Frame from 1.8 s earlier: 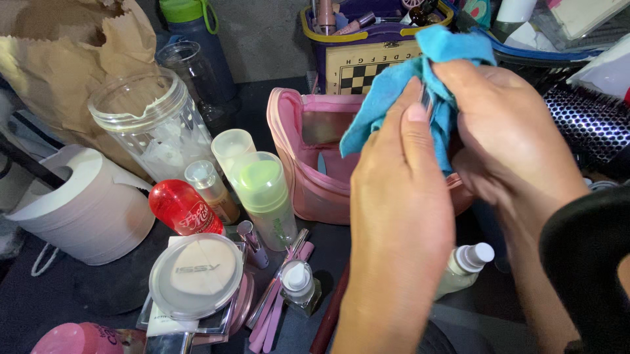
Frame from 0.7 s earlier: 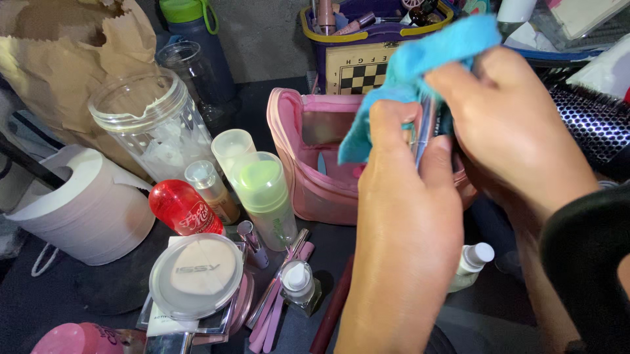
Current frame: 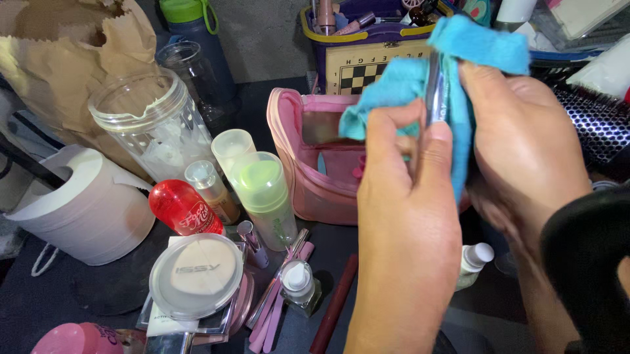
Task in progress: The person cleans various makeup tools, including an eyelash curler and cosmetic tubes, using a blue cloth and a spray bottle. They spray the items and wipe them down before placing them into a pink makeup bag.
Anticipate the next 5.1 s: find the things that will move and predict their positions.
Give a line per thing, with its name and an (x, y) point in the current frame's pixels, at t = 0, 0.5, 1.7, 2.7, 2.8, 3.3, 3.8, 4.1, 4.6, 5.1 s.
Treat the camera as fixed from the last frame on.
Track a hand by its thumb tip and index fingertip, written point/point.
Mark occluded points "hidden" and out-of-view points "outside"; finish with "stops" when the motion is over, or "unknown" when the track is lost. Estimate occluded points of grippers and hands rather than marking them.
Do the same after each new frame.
blue cloth: (443, 74) (423, 146) (461, 79) (423, 120) (419, 120) (426, 103) (445, 114) (445, 99) (441, 113) (424, 95)
slim silver lipstick tube: (437, 98) (351, 92) (434, 80) (395, 129) (404, 159) (388, 120) (412, 182) (407, 156) (408, 126) (72, 176)
left hand: (435, 137)/(427, 129) (349, 112)/(382, 113) (420, 87)/(404, 101) (415, 173)/(402, 121) (423, 186)/(407, 143) (367, 145)/(401, 125) (405, 216)/(417, 206) (386, 191)/(402, 192) (347, 177)/(382, 158) (121, 177)/(121, 153)
right hand: (475, 60)/(436, 88) (413, 200)/(394, 169) (463, 55)/(439, 84) (405, 131)/(385, 123) (410, 112)/(397, 111) (414, 113)/(397, 116) (448, 62)/(421, 56) (448, 38)/(415, 25) (446, 24)/(402, 20) (414, 104)/(400, 102)

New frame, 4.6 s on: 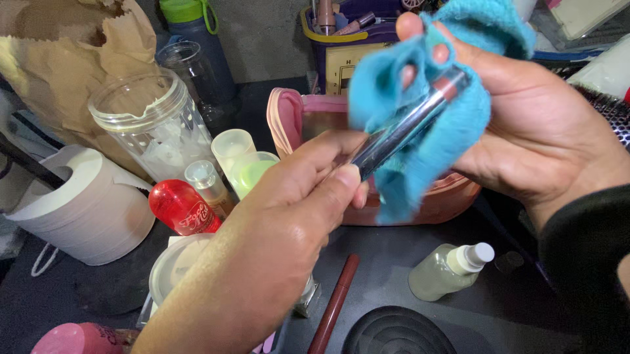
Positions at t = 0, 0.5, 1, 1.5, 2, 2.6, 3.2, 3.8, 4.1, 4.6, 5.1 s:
blue cloth: (438, 113) (422, 95) (321, 166) (338, 136) (459, 132) (436, 78) (420, 91) (419, 96) (444, 72) (433, 80) (443, 67)
slim silver lipstick tube: (406, 126) (71, 176) (144, 237) (149, 273) stops
light blue eyebrow razor: (320, 164) (320, 164) (320, 159) (321, 156) (407, 66) (397, 81) (395, 92) (393, 103) (401, 111) (397, 128) (398, 118)
left hand: (345, 177)/(380, 158) (120, 176)/(120, 153) (120, 263)/(143, 233) (123, 183)/(113, 158) (370, 75)/(367, 77) (402, 106)/(424, 108) (391, 145)/(357, 78) (389, 145)/(383, 81) (395, 156)/(399, 81) (398, 131)/(388, 105) (394, 140)/(390, 114)
right hand: (444, 25)/(400, 22) (412, 104)/(399, 103) (336, 182)/(306, 165) (355, 143)/(354, 138) (424, 86)/(406, 96) (470, 68)/(442, 67) (413, 108)/(409, 118) (407, 117)/(396, 120) (450, 53)/(441, 44) (409, 96)/(404, 74) (426, 77)/(409, 73)

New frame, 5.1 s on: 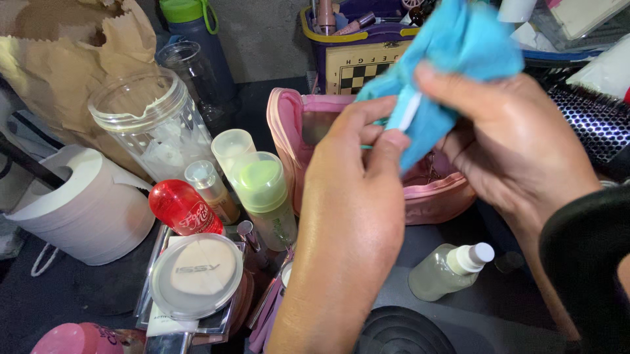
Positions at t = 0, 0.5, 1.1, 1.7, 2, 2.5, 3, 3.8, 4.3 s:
blue cloth: (448, 64) (370, 148) (417, 159) (413, 193) (484, 81) (420, 70) (463, 81) (399, 174) (397, 160)
light blue eyebrow razor: (404, 113) (321, 84) (369, 69) (356, 95) (359, 76) (403, 122) (353, 90) (126, 226) (153, 254)
pink-handled eyelash curler: (375, 165) (375, 165) (375, 165) (375, 165) (375, 165) (375, 165) (375, 165) (366, 161) (358, 151)
left hand: (398, 138)/(394, 112) (321, 102)/(332, 90) (371, 101)/(366, 87) (353, 98)/(365, 82) (356, 91)/(358, 72) (391, 119)/(399, 127) (334, 100)/(346, 105) (118, 244)/(130, 204) (132, 201)/(122, 149)
right hand: (430, 74)/(413, 70) (383, 198)/(358, 149) (398, 131)/(394, 145) (422, 181)/(396, 160) (548, 51)/(496, 51) (404, 82)/(387, 113) (465, 34)/(452, 37) (364, 177)/(366, 153) (370, 157)/(368, 139)

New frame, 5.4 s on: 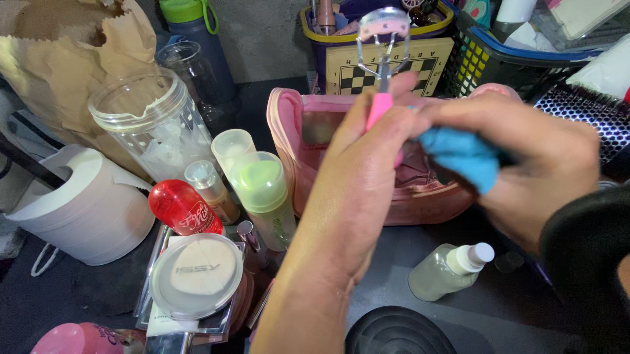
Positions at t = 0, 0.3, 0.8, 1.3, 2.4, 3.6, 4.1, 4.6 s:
blue cloth: (461, 154) (473, 99) (467, 94) (531, 246) (469, 164) (488, 158) (485, 163) (491, 163)
pink-handled eyelash curler: (383, 84) (409, 94) (399, 128) (397, 133) (362, 123) (394, 117) (401, 122) (399, 122)
clear spray bottle with white nozzle: (446, 272) (446, 272) (446, 272) (446, 272) (444, 143) (457, 144) (457, 153) (465, 150)
left hand: (411, 111)/(415, 77) (433, 142)/(437, 122) (384, 116)/(424, 111) (395, 133)/(413, 101) (387, 143)/(372, 104) (405, 127)/(399, 70) (400, 140)/(397, 91) (406, 135)/(398, 81)
right hand: (422, 139)/(426, 104) (489, 44)/(440, 51) (469, 51)/(441, 44) (497, 240)/(472, 164) (419, 175)/(423, 34) (423, 168)/(437, 41) (427, 169)/(439, 51) (431, 166)/(453, 43)

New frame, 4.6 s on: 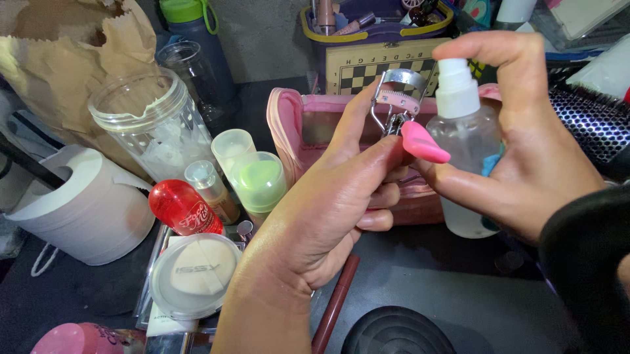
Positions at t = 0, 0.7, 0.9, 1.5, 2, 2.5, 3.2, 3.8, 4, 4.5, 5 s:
blue cloth: (491, 162) (554, 146) (507, 162) (470, 269) (557, 162) (418, 84) (448, 98) (437, 132) (433, 132) (444, 128) (412, 103)
pink-handled eyelash curler: (399, 121) (378, 90) (396, 103) (391, 126) (385, 130) (385, 122) (393, 120) (371, 135) (371, 143) (371, 126) (333, 106)
clear spray bottle with white nozzle: (466, 149) (514, 127) (480, 145) (438, 250) (439, 259) stops
left hand: (406, 134)/(398, 80) (363, 107)/(370, 84) (386, 118)/(392, 95) (394, 134)/(406, 124) (386, 142)/(394, 113) (390, 132)/(364, 82) (388, 139)/(389, 100) (363, 147)/(352, 107) (369, 161)/(355, 127) (364, 141)/(352, 109) (384, 103)/(388, 106)
right hand: (431, 165)/(453, 41) (462, 139)/(520, 15) (439, 155)/(476, 32) (417, 277)/(427, 222) (481, 150)/(502, 94) (463, 20)/(430, 39) (441, 44)/(420, 59) (386, 97)/(374, 101) (392, 103)/(373, 106) (412, 51)/(404, 84) (444, 63)/(408, 73)

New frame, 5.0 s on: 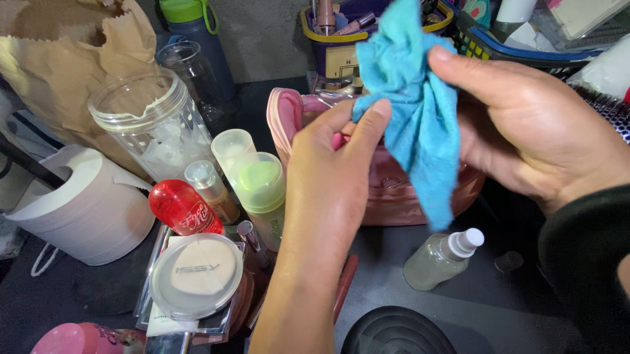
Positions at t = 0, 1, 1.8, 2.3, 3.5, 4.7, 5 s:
blue cloth: (413, 103) (448, 119) (427, 146) (415, 148) (405, 170) (445, 109) (423, 114)
pink-handled eyelash curler: (335, 106) (347, 104) (383, 153) (369, 162) (356, 161) (359, 126) (340, 115)
left hand: (385, 103)/(389, 106) (336, 100)/(329, 77) (386, 165)/(377, 129) (369, 179)/(369, 137) (351, 173)/(365, 134) (364, 160)/(288, 57) (371, 175)/(351, 56)
right hand: (446, 63)/(410, 73) (501, 47)/(445, 59) (400, 91)/(395, 106) (389, 103)/(380, 107) (394, 121)/(374, 111) (492, 86)/(458, 79) (412, 127)/(394, 126)

